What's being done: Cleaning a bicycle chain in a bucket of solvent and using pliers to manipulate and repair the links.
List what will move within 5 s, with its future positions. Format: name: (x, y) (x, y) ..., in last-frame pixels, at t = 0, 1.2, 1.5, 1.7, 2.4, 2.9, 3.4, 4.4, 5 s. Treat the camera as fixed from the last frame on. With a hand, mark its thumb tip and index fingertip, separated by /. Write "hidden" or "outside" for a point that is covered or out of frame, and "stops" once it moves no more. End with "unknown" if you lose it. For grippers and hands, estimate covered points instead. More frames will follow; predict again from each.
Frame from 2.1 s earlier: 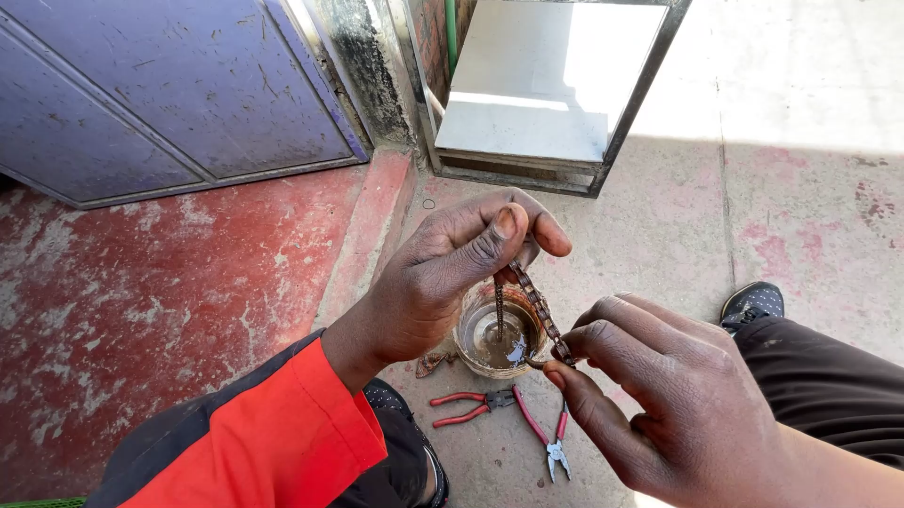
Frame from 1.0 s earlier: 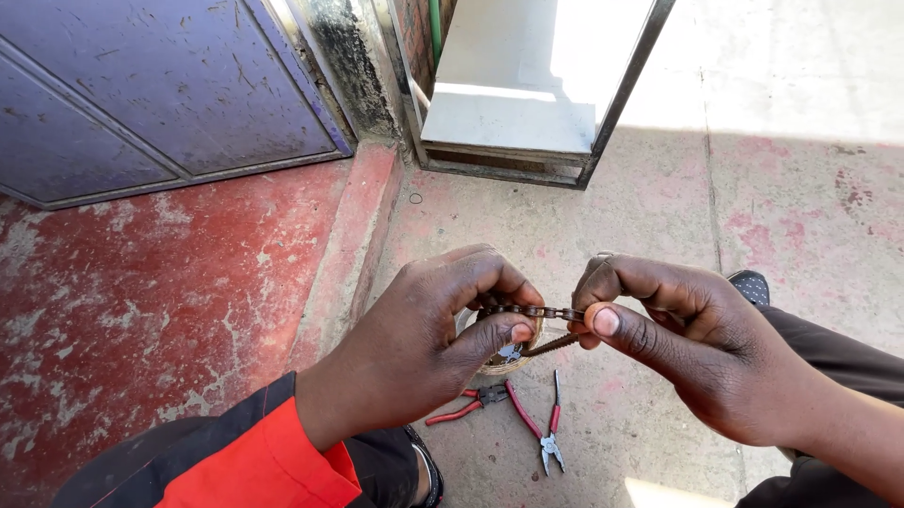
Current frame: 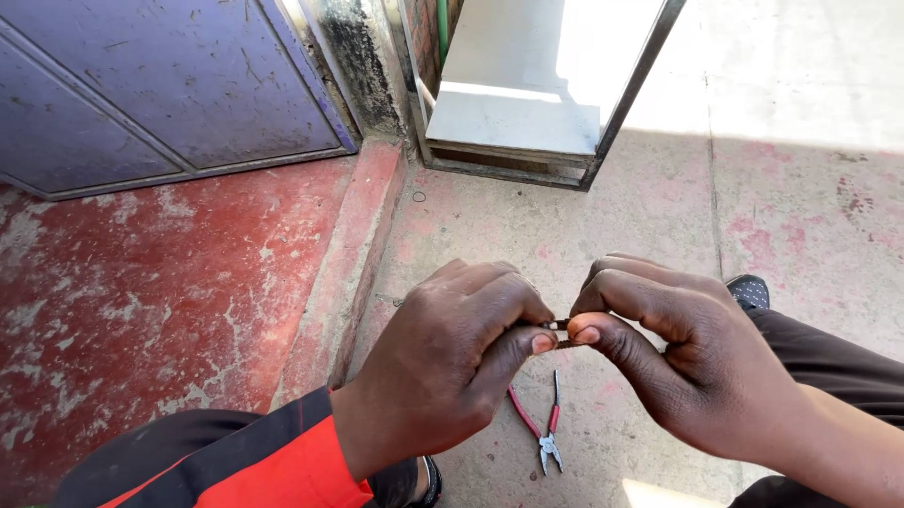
rusty bicycle chain: (559, 326) (543, 307) (543, 311) (549, 316) (555, 332) (572, 364) (578, 383) (572, 370) (586, 416)
left hand: (547, 331)/(536, 335) (532, 310)/(518, 312) (537, 316)/(526, 319) (523, 320)/(517, 324) (553, 342)/(536, 335) (552, 367)/(537, 353) (567, 383)/(563, 364) (551, 360)/(545, 369) (573, 414)/(560, 402)
right hand: (579, 320)/(584, 350) (565, 314)/(559, 298) (548, 322)/(539, 313) (581, 328)/(572, 312) (569, 340)/(569, 323) (584, 384)/(595, 352) (581, 404)/(594, 365) (580, 389)/(581, 359) (590, 428)/(596, 382)

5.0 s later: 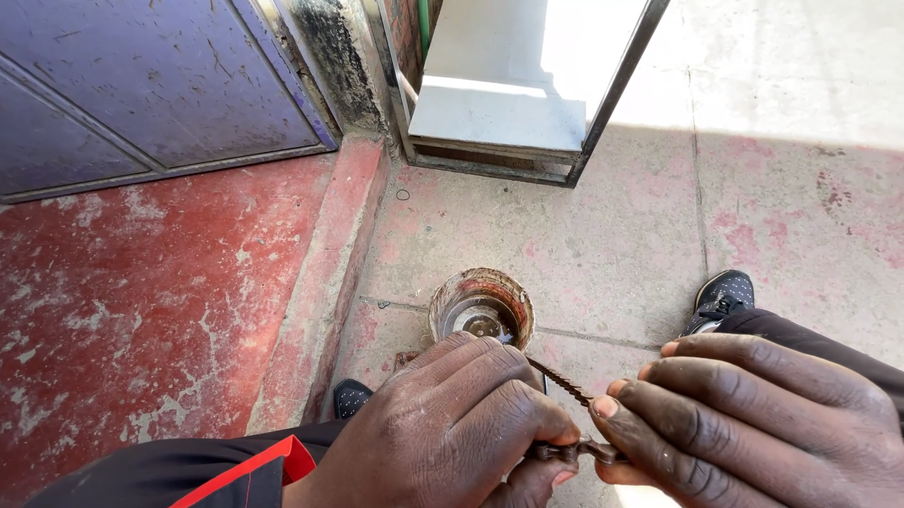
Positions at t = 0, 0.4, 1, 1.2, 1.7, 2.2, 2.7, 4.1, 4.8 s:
rusty bicycle chain: (583, 449) (587, 458) (585, 466) (582, 456) (566, 457) (560, 438) (575, 481) (562, 344) (560, 341)
left hand: (570, 453)/(554, 434) (577, 461)/(560, 441) (559, 472)/(560, 466) (560, 473)/(563, 456) (559, 484)/(550, 440) (541, 459)/(520, 437) (552, 487)/(536, 462) (518, 451)/(499, 429) (487, 410)/(494, 418)
right hand: (587, 457)/(593, 408) (613, 473)/(600, 416) (610, 453)/(588, 422) (598, 471)/(575, 435) (614, 477)/(606, 484) (592, 446)/(590, 457) (598, 498)/(590, 478) (582, 447)/(564, 435) (548, 447)/(560, 432)

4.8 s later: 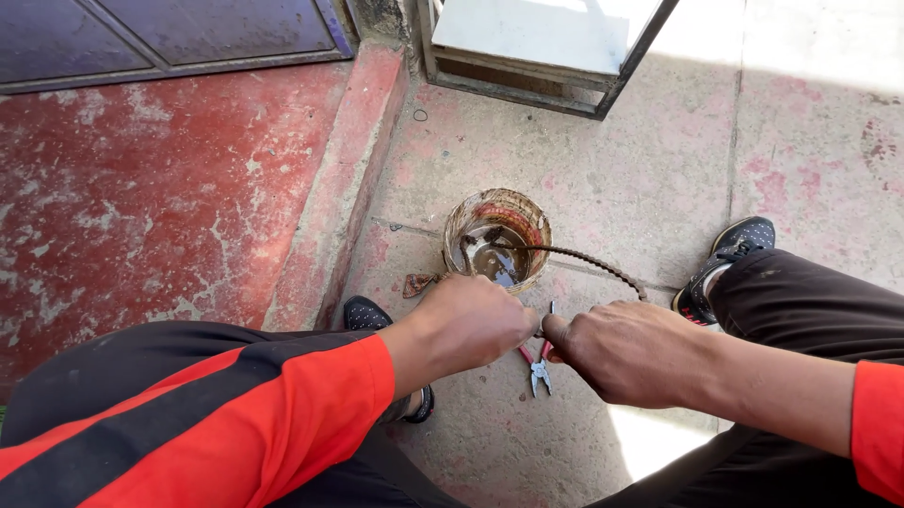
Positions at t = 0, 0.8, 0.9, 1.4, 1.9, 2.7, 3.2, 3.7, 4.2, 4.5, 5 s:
rusty bicycle chain: (579, 257) (545, 287) (546, 285) (572, 298) (585, 284) (585, 314) (572, 317) (575, 320) (576, 289) (554, 266) (557, 271)
silver-jawed pliers with crimson handles: (538, 363) (538, 363) (538, 363) (538, 363) (538, 363) (538, 363) (540, 377) (550, 381) (571, 388) (593, 357) (599, 343)
left hand: (499, 320)/(504, 329) (509, 279)/(512, 281) (500, 279)/(512, 281) (567, 327)/(536, 292) (571, 286)/(550, 297) (562, 327)/(584, 348) (547, 337)/(582, 349) (547, 335)/(575, 352) (549, 308)/(566, 336) (520, 283)/(532, 318) (546, 301)/(556, 325)
right hand: (557, 355)/(569, 343) (576, 296)/(564, 290) (557, 306)/(571, 300) (582, 320)/(625, 321) (589, 309)/(630, 306) (624, 334)/(605, 315) (549, 361)/(546, 343) (565, 380)/(573, 359) (576, 450)/(546, 413) (597, 396)/(552, 398) (595, 380)/(573, 396)

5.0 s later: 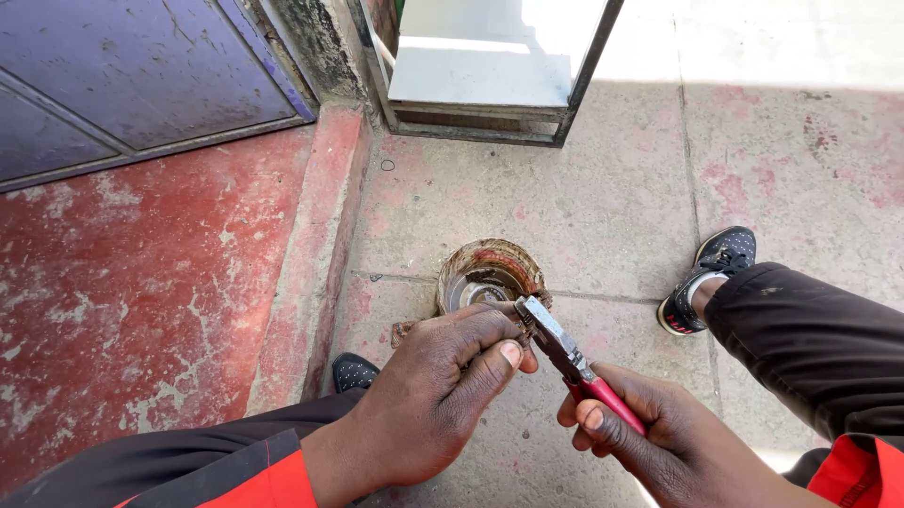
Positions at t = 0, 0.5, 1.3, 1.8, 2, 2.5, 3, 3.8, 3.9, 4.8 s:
rusty bicycle chain: (528, 310) (530, 299) (529, 294) (523, 297) (496, 300) (513, 323) (518, 314) (530, 304) (531, 305) (526, 317)
left hand: (517, 348)/(532, 369) (510, 351)/(524, 374) (504, 342)/(521, 368) (501, 339)/(519, 361) (499, 349)/(521, 355) (495, 339)/(515, 314) (462, 305)/(470, 306) (521, 321)/(522, 319) (525, 320)/(520, 323) (532, 346)/(495, 301)
right hand: (584, 413)/(566, 432) (570, 418)/(579, 438) (580, 416)/(586, 443) (575, 427)/(627, 421) (580, 434)/(597, 408) (593, 431)/(620, 450) (603, 423)/(598, 440) (594, 403)/(584, 422) (593, 402)/(591, 421) (592, 395)/(600, 426)

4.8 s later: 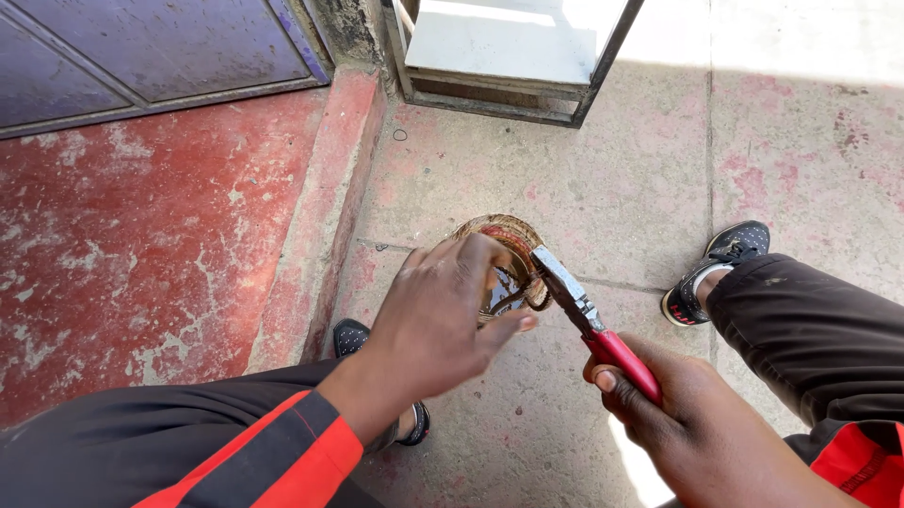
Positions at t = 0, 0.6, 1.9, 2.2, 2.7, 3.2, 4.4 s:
rusty bicycle chain: (528, 289) (521, 272) (530, 254) (542, 245) (558, 244) (527, 247) (529, 265)
silver-jawed pliers with crimson handles: (596, 332) (578, 323) (583, 297) (606, 280) (607, 283) (594, 286) (580, 310)
dark-jawed pliers with orange-red handles: hidden (470, 335) (505, 353) (546, 340) (553, 329) (547, 331) (538, 332)
left hand: (531, 318)/(498, 270) (466, 351)/(440, 329) (509, 345)/(499, 382) (553, 346)/(558, 380) (577, 360)/(584, 334) (569, 364)/(583, 338) (562, 365)/(558, 388)
right hand: (587, 370)/(593, 401) (577, 370)/(588, 396) (582, 344)/(574, 359) (602, 324)/(593, 346) (601, 334)/(596, 351) (580, 335)/(599, 369) (578, 354)/(551, 362)

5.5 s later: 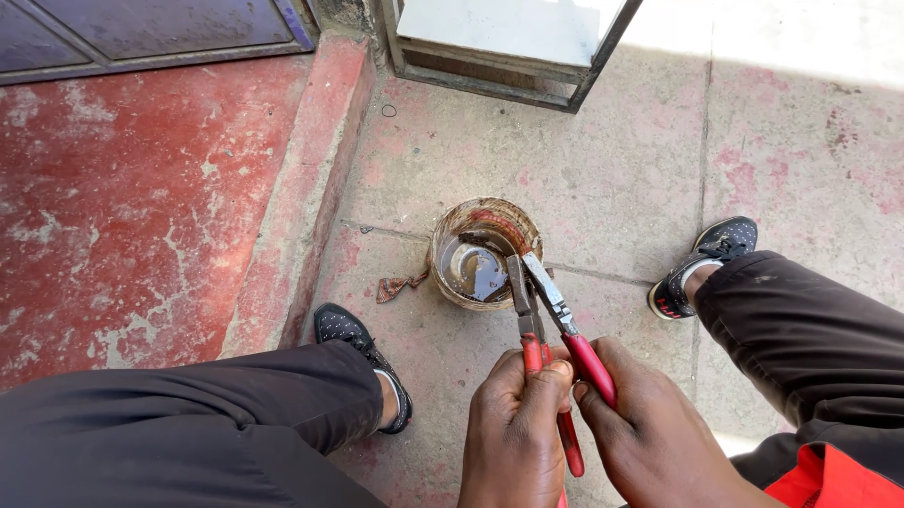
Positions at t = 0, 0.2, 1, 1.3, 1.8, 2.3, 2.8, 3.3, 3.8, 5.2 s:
rusty bicycle chain: (518, 268) (521, 269) (496, 286) (494, 285) (501, 281) (497, 275) (490, 275) (486, 276) (487, 274) (488, 313)
silver-jawed pliers with crimson handles: (568, 329) (568, 331) (557, 334) (559, 334) (563, 333) (554, 331) (548, 334) (544, 332) (554, 330) (561, 365)
dark-jawed pliers with orange-red handles: (533, 339) (531, 339) (519, 345) (521, 345) (520, 345) (518, 346) (515, 346) (513, 345) (522, 344) (446, 322)
left hand: (558, 368)/(583, 362) (554, 371)/(583, 369) (544, 356)/(549, 370) (539, 374)/(535, 355) (539, 377)/(535, 355) (538, 379)/(538, 365) (536, 377)/(536, 369) (538, 373)/(536, 372) (555, 376)/(549, 376) (491, 320)/(475, 304)
right hand: (580, 381)/(593, 400) (567, 383)/(589, 404) (560, 379)/(571, 392) (546, 385)/(532, 380) (565, 397)/(550, 406) (555, 378)/(556, 395) (548, 379)/(558, 398) (545, 385)/(552, 395) (557, 385)/(564, 395) (568, 431)/(562, 407)

